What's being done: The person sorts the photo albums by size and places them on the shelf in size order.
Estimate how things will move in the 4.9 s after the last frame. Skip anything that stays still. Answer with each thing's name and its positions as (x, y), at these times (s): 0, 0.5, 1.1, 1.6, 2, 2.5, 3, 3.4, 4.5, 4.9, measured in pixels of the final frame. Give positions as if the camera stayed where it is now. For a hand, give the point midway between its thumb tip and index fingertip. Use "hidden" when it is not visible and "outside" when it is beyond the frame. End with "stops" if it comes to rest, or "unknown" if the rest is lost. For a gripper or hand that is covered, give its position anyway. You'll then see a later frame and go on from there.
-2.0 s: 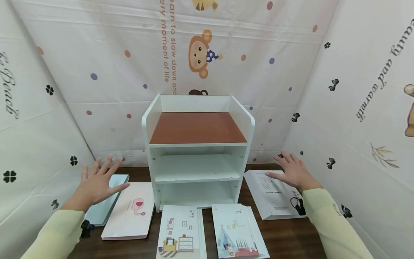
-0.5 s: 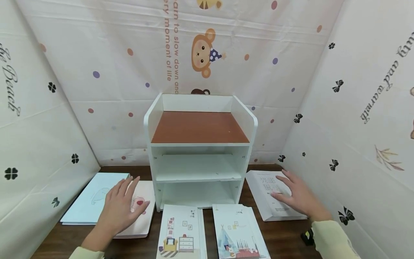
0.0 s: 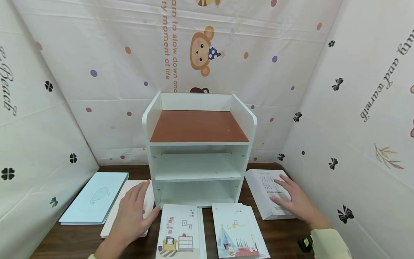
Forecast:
left hand: (153, 196) (165, 198) (183, 203) (198, 203) (204, 204) (215, 205) (226, 206) (233, 208) (256, 206) (258, 205)
right hand: (276, 191) (277, 193) (280, 195) (280, 194) (282, 194) (284, 192) (287, 190) (290, 189) (296, 190) (298, 192)

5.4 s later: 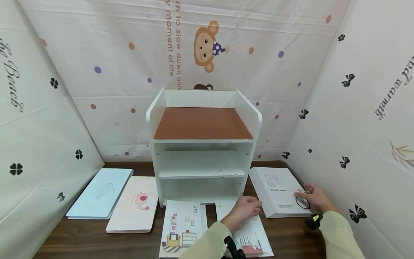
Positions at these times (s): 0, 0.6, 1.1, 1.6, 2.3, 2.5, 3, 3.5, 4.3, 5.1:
left hand: (263, 204) (265, 205) (266, 205) (266, 203) (264, 200) (263, 199) (261, 198) (265, 200) (270, 204) (275, 202)

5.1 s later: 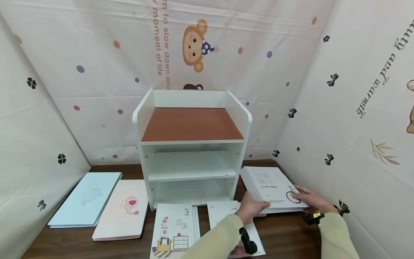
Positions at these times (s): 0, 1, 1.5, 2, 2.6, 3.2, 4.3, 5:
stack of white photo albums with bicycle cover: (272, 188) (272, 188) (272, 187) (272, 186) (274, 183) (276, 181) (278, 176) (281, 169)
left hand: (266, 200) (263, 199) (261, 200) (260, 198) (259, 194) (259, 190) (261, 184) (262, 176)
right hand: (297, 193) (297, 193) (294, 190) (296, 190) (300, 189) (303, 187) (307, 181) (311, 173)

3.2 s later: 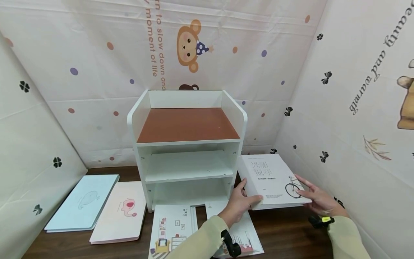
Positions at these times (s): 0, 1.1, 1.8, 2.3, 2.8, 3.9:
stack of white photo albums with bicycle cover: (272, 179) (274, 174) (277, 167) (279, 160) (280, 152) (283, 139)
left hand: (256, 189) (258, 183) (259, 175) (261, 168) (263, 157) (267, 141)
right hand: (300, 185) (303, 179) (307, 171) (310, 164) (311, 155) (316, 140)

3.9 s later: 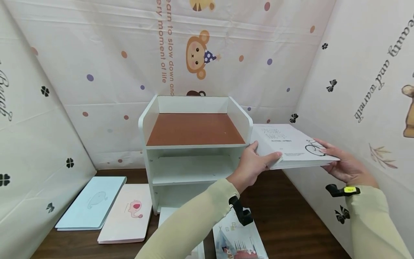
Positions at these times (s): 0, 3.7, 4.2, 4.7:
stack of white photo albums with bicycle cover: (288, 145) (279, 110) (269, 108) (255, 110)
left hand: (272, 146) (255, 106) (243, 104) (229, 105)

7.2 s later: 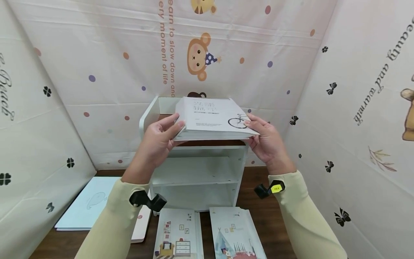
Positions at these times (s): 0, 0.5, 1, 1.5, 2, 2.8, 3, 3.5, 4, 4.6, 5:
stack of white photo albums with bicycle cover: (212, 117) (207, 121) (203, 126) (201, 130) (200, 133) (199, 135) (198, 135) (198, 136) (199, 137) (198, 137) (199, 134)
left hand: (180, 116) (176, 123) (171, 128) (168, 133) (166, 135) (166, 138) (166, 139) (165, 141) (165, 145) (163, 155) (164, 150)
right hand: (247, 117) (243, 121) (239, 126) (236, 130) (233, 134) (231, 136) (231, 136) (230, 138) (233, 140) (232, 150) (231, 147)

